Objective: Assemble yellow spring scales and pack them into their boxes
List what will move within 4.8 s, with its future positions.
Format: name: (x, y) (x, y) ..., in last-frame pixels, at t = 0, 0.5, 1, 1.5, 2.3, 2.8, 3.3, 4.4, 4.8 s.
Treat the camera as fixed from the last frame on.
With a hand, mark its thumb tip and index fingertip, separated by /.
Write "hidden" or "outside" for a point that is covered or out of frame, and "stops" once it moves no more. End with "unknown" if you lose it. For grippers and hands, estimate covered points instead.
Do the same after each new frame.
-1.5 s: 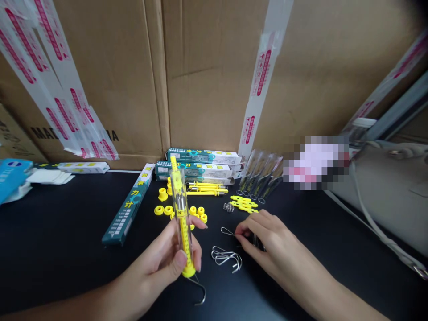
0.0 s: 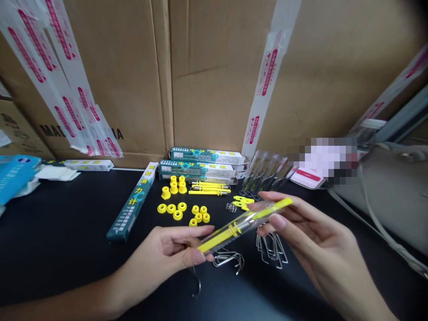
clear and yellow spring scale: (239, 227) (219, 237) (204, 247) (207, 251) (183, 268) (186, 264) (187, 264) (192, 281) (189, 264)
yellow flanged end cap: (166, 193) (166, 193) (166, 193) (166, 193) (166, 193) (166, 193) (166, 193) (165, 192) (222, 205)
left hand: (214, 251)/(216, 227) (198, 222)/(207, 240) (192, 220)/(196, 235) (201, 236)/(205, 243) (190, 277)/(180, 274) (190, 277)/(180, 270) (192, 280)/(187, 268) (193, 296)/(193, 279) (191, 277)/(189, 267)
right hand: (266, 212)/(260, 196) (257, 213)/(250, 205) (235, 243)/(236, 230) (231, 255)/(239, 243) (220, 284)/(216, 255) (228, 274)/(225, 253) (230, 269)/(224, 252) (161, 195)/(160, 187) (218, 207)/(210, 202)

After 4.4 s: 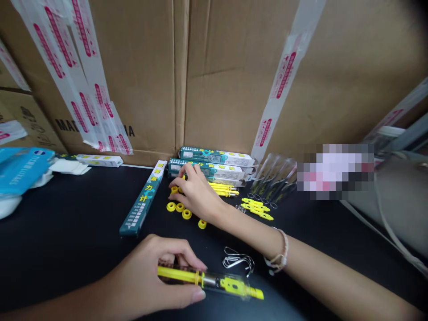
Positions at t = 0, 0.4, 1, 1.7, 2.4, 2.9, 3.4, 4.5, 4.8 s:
clear and yellow spring scale: (203, 280) (200, 263) (195, 251) (196, 254) (199, 256) (192, 268) (192, 267) (194, 266) (192, 260)
yellow flanged end cap: (175, 190) (237, 205) (260, 247) (247, 251) (246, 252) (241, 257) (242, 257) (244, 257) (241, 247)
left hand: (205, 294)/(204, 278) (203, 276)/(200, 266) (199, 263)/(198, 252) (196, 264)/(197, 253) (189, 244)/(206, 249) (180, 221)/(199, 258) (178, 216)/(199, 259) (180, 227)/(197, 250) (196, 245)/(200, 251)
right hand: (171, 193)/(170, 185) (231, 207)/(224, 202) (247, 252)/(247, 243) (247, 258)/(246, 235) (244, 257)/(241, 244) (241, 266)/(238, 249) (246, 267)/(241, 245) (249, 266)/(248, 250) (267, 253)/(249, 227)

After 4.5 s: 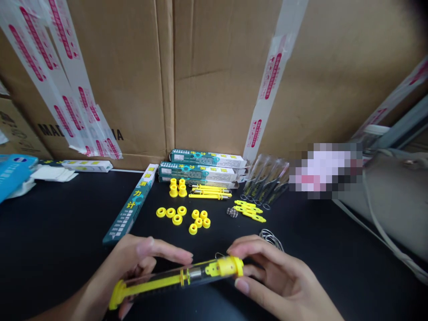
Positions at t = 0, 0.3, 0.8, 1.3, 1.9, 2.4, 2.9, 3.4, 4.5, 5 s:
clear and yellow spring scale: (179, 278) (179, 271) (177, 262) (178, 269) (180, 265) (182, 271) (181, 270) (181, 266) stops
yellow flanged end cap: (231, 267) (230, 255) (226, 242) (228, 253) (227, 248) (229, 257) (229, 256) (226, 251) (220, 250) (219, 248)
small yellow ring nut: (206, 223) (206, 223) (206, 223) (215, 223) (243, 247) (243, 253) (242, 254) (239, 246) (234, 243) (235, 242)
left hand: (165, 236)/(186, 259) (182, 255)/(189, 260) (171, 238)/(186, 250) (175, 240)/(188, 256) (187, 248)/(188, 258) (190, 256)/(189, 262) (190, 257)/(190, 260) (188, 265)/(188, 258) unknown
right hand: (235, 276)/(236, 258) (254, 261)/(237, 233) (221, 236)/(211, 222) (216, 224)/(215, 225) (241, 249)/(238, 243) (243, 250)/(236, 254) (238, 257)/(238, 250) (234, 256)/(236, 237) (228, 254)/(225, 227) (226, 256)/(224, 237)

